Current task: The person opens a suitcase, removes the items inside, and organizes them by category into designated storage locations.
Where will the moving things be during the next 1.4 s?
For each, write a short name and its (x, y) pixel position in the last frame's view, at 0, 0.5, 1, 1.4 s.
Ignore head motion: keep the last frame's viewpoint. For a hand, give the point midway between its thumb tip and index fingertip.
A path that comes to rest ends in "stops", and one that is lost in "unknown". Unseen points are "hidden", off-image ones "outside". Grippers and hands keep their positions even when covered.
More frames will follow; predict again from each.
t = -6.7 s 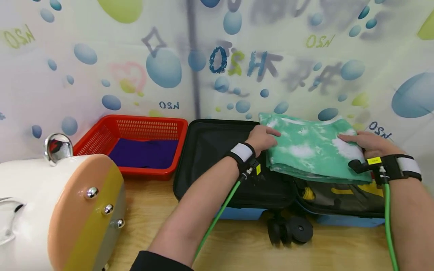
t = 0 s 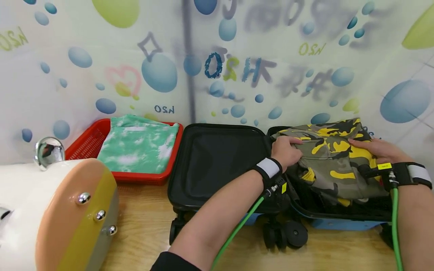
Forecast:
yellow and gray camouflage garment: (329, 160) (329, 163) (328, 131) (256, 120)
left hand: (307, 149) (309, 151) (303, 119) (233, 106)

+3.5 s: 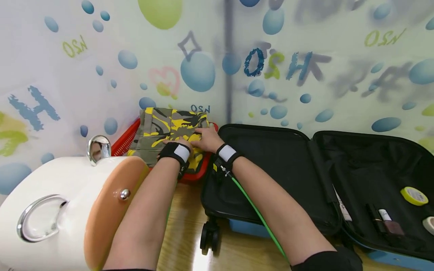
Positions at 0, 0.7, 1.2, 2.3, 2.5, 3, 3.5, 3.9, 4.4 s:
peach drawer with silver knob: (115, 196) (115, 196) (115, 196) (115, 196) (115, 196) (115, 196) (136, 213) (138, 210) (149, 219)
left hand: (193, 145) (204, 151) (208, 159) (75, 201) (76, 201) (86, 217) (82, 224) (80, 226) (82, 222)
right hand: (198, 136) (206, 142) (239, 155) (249, 172) (238, 175) (175, 207) (149, 211) (150, 208) (172, 209)

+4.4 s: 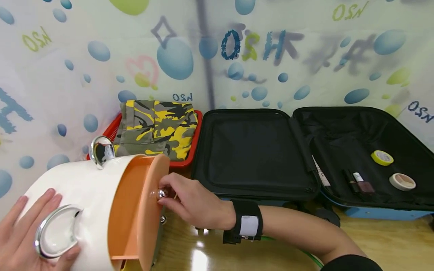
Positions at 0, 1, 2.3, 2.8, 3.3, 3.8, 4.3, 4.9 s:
small round yellow jar: (382, 157) (382, 157) (382, 157) (377, 152) (373, 147) (277, 114) (166, 162) (139, 195)
right hand: (163, 195) (180, 196) (379, 141) unknown

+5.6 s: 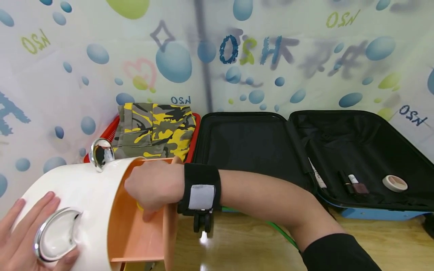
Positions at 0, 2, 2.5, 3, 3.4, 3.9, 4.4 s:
small round yellow jar: (141, 205) (149, 198) stops
round white makeup compact: (395, 183) hidden hidden (356, 151) (277, 131) (183, 161) (143, 176)

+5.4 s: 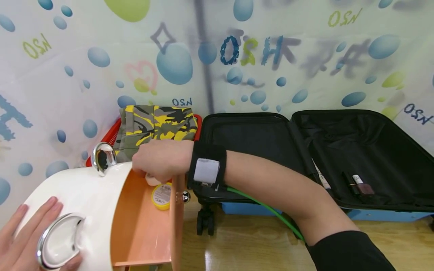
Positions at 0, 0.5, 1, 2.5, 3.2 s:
peach drawer with silver knob: (149, 213) (149, 213) (149, 213) (131, 206) (130, 205)
right hand: (155, 177) (150, 183) (155, 179) (144, 205) (152, 216)

